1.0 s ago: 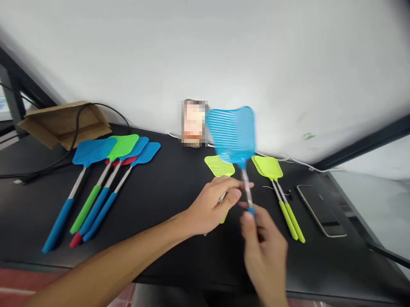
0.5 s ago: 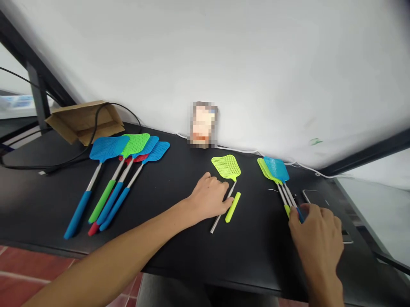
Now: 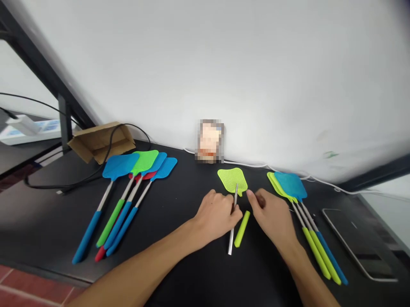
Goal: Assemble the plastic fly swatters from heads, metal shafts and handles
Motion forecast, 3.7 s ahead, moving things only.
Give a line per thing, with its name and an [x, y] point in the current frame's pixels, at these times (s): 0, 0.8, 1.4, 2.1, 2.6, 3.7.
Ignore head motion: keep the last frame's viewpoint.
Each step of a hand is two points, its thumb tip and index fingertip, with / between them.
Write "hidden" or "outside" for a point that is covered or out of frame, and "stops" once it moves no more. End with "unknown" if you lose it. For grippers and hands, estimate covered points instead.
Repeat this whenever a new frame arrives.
metal shaft: [233, 219] [237, 196] [230, 198] [223, 179] [228, 178] [232, 177]
lime green plastic handle: [242, 229] [261, 221] [253, 206] [250, 208] [256, 204] [228, 212]
left hand: [234, 204]/[229, 211] [234, 199]/[236, 202] [235, 187]/[234, 193] [216, 166]/[215, 170] [219, 168]/[221, 172] [233, 180]/[236, 186]
right hand: [247, 190]/[258, 205] [249, 198]/[254, 207] [248, 204]/[247, 203] [244, 205]/[245, 206] [247, 203]/[249, 204] [250, 195]/[244, 204]

